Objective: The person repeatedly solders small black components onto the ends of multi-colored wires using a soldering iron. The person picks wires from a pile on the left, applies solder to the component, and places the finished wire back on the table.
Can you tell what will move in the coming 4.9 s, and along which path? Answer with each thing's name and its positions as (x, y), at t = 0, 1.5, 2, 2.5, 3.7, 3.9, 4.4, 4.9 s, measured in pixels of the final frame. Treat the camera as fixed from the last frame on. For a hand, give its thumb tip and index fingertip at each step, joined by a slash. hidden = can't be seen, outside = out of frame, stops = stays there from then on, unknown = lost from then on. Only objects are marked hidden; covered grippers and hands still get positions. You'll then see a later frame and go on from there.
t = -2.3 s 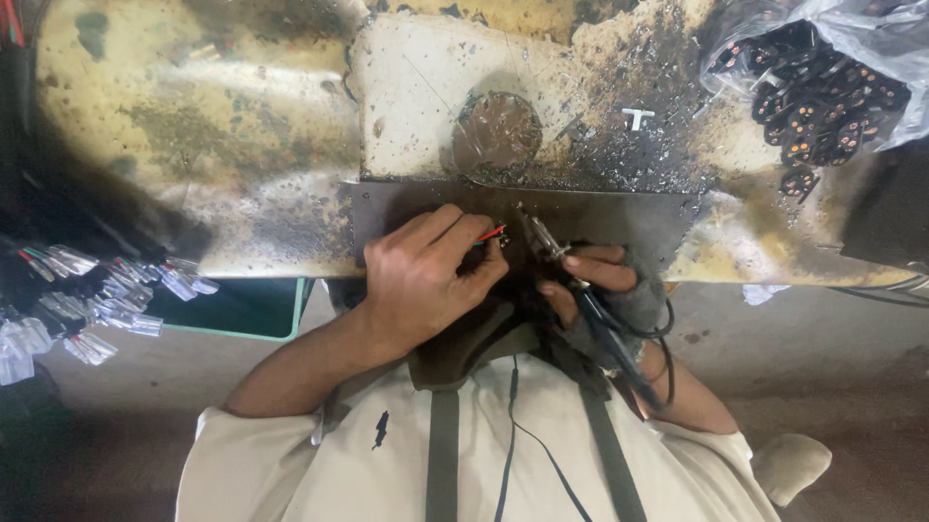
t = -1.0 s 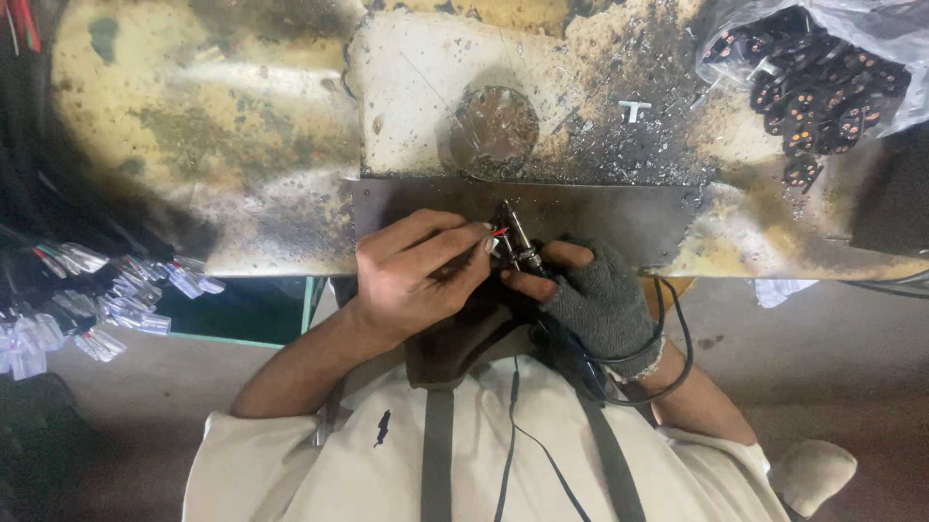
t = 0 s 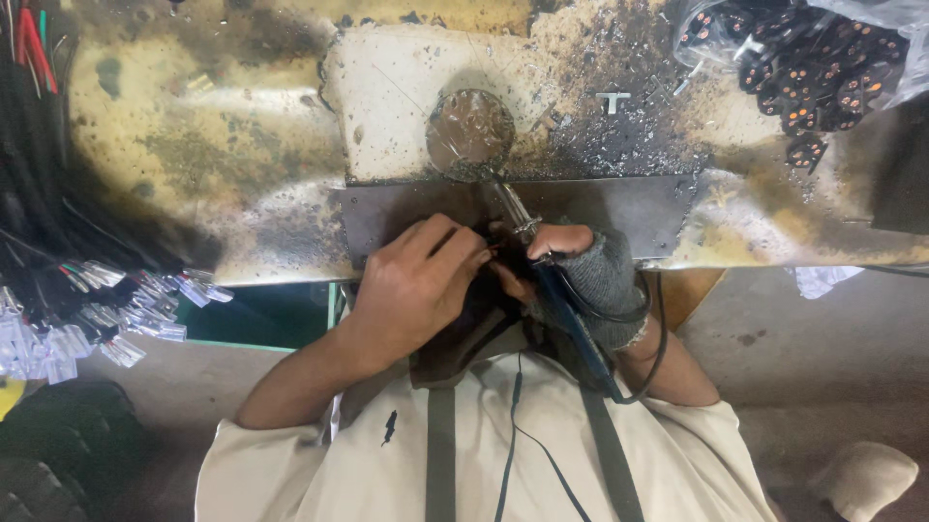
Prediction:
soldering iron with blue handle: (550, 283) (586, 326) (592, 329) (583, 329) (722, 248) (734, 70) (642, 248) (593, 264)
left hand: (480, 256)/(475, 245) (505, 248)/(484, 252) (504, 244)/(481, 254) (502, 246)/(478, 253) (507, 233)/(482, 243) (503, 238)/(480, 248) (509, 233)/(486, 242) (507, 230)/(481, 241)
right hand: (512, 271)/(532, 270) (565, 288)/(578, 287) (565, 296)/(572, 288) (555, 286)/(564, 288) (655, 178)/(683, 175) (758, 25)/(755, 28) (609, 197)/(648, 201) (597, 226)/(582, 203)

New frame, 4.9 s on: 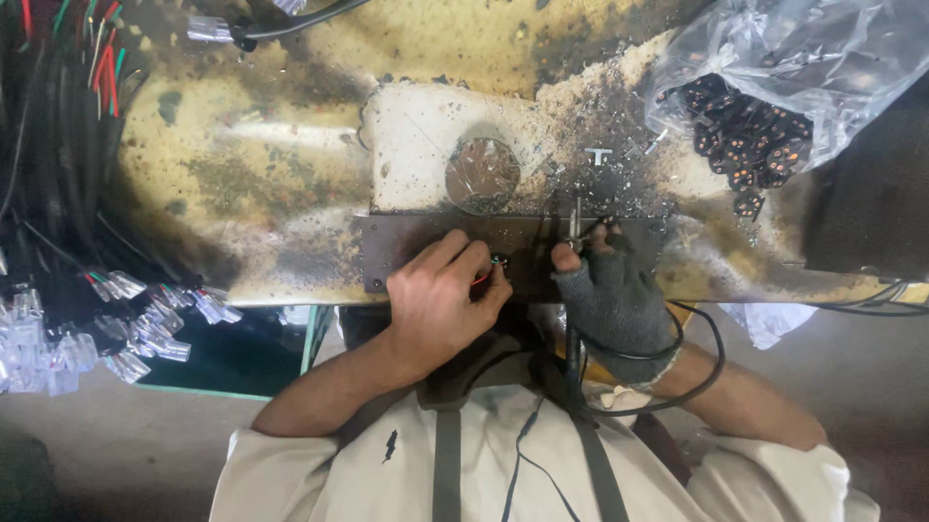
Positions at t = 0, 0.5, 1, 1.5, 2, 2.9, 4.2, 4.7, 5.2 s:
soldering iron with blue handle: (575, 297) (631, 281) (562, 290) (562, 276) (571, 278) (582, 281) (588, 286) (580, 289) (550, 300)
black cable with colored wires: (480, 277) (477, 274) (478, 263) (445, 40) (374, 2) hidden hidden hidden hidden
black cable with colored wires: hidden hidden hidden hidden outside (504, 277) (496, 275) (477, 261) (457, 236)
small black round component: (499, 262) (497, 261) (497, 255) outside hidden hidden hidden hidden hidden
small black round component: hidden hidden (527, 255) (511, 243) (517, 248) stops
left hand: (497, 265)/(475, 275) (491, 266)/(471, 273) (491, 268)/(472, 269) (389, 144)/(399, 70) (59, 191)/(27, 186) (495, 291)/(489, 278) (503, 282)/(496, 271) (482, 257)/(470, 251) (471, 232)/(456, 233)
right hand: (577, 264)/(565, 242) (563, 246)/(625, 222) (509, 261)/(561, 249) (507, 243)/(559, 235) (522, 254)/(569, 235) (522, 271)/(577, 245) (523, 273)/(553, 259) (521, 268)/(525, 268) (504, 278)/(536, 270)

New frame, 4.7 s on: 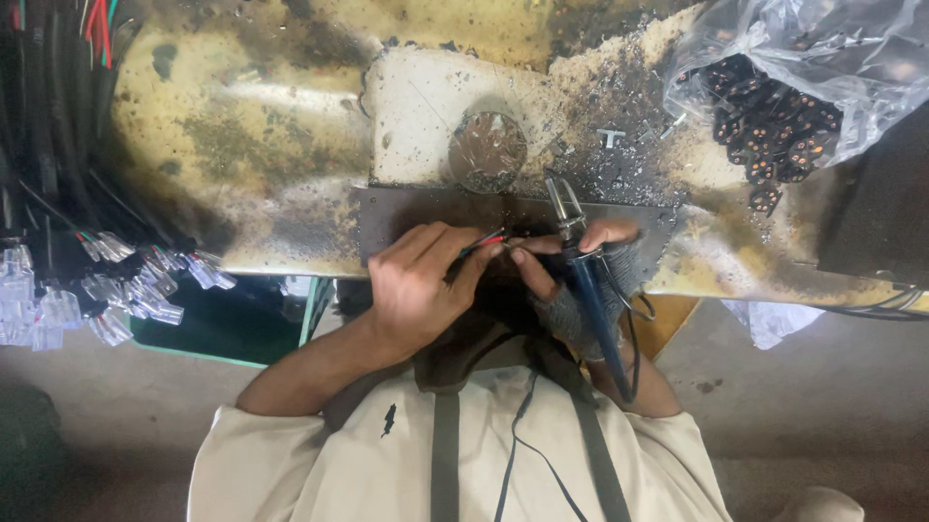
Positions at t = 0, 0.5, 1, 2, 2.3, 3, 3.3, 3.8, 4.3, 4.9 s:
soldering iron with blue handle: (584, 278) (553, 287) (556, 289) (583, 324) (582, 327) (596, 335) (586, 338) (580, 336) (568, 318) (576, 300)
black cable with colored wires: (480, 244) (461, 216) (470, 248) (479, 239) (491, 241) stops
small black round component: (518, 231) (513, 234) (508, 238) (504, 251) stops
left hand: (485, 240)/(473, 232) (475, 212)/(460, 213) (490, 244)/(480, 232) (491, 247)/(479, 235) (493, 252)/(477, 241) (497, 259)/(483, 238) stops
right hand: (524, 253)/(529, 253) (507, 262)/(540, 256) (510, 256)/(553, 246) (556, 276)/(574, 281) (543, 296)/(552, 303) (570, 296)/(585, 292) (561, 307)/(579, 311) (547, 302)/(569, 299) (541, 303)/(554, 286) (535, 259)/(528, 251)

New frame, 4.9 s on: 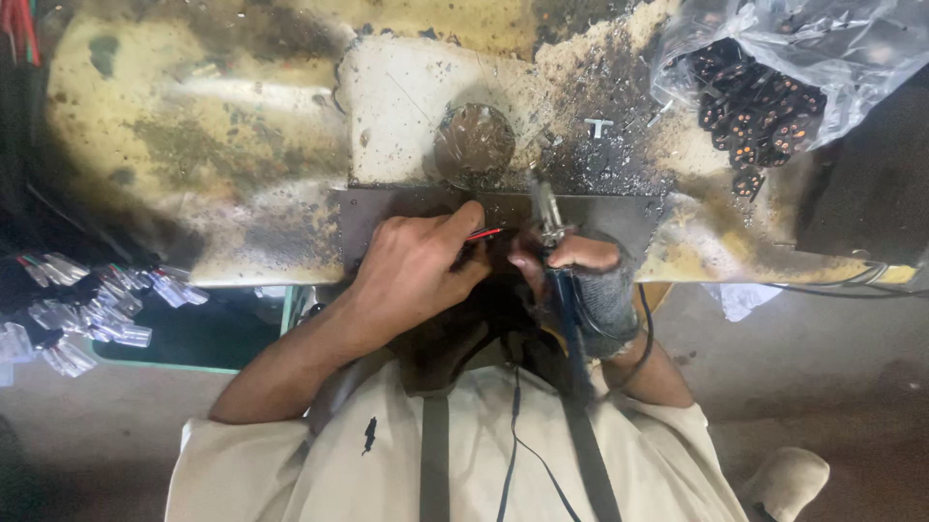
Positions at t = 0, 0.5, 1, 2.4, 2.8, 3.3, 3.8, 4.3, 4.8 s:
soldering iron with blue handle: (563, 290) (560, 274) (553, 271) (527, 283) (523, 292) (556, 337) (568, 332) (574, 327) (566, 341)
black cable with colored wires: (478, 238) (487, 233) (428, 217) (467, 255) (453, 257) (456, 262) stops
small black round component: (495, 248) (484, 233) (472, 216) hidden hidden (484, 238) stops
left hand: (482, 254)/(468, 230) (477, 244)/(474, 232) (447, 199)/(435, 208) (465, 256)/(460, 241) (469, 256)/(462, 248) (479, 258)/(464, 255) (483, 259)/(462, 259) stops
right hand: (521, 250)/(514, 243) (510, 233)/(518, 233) (493, 237)/(501, 235) (488, 274)/(525, 252) (501, 267)/(503, 278) (532, 290)/(544, 286) (544, 291)/(562, 283) (548, 289)/(566, 284) (539, 303)/(552, 305)

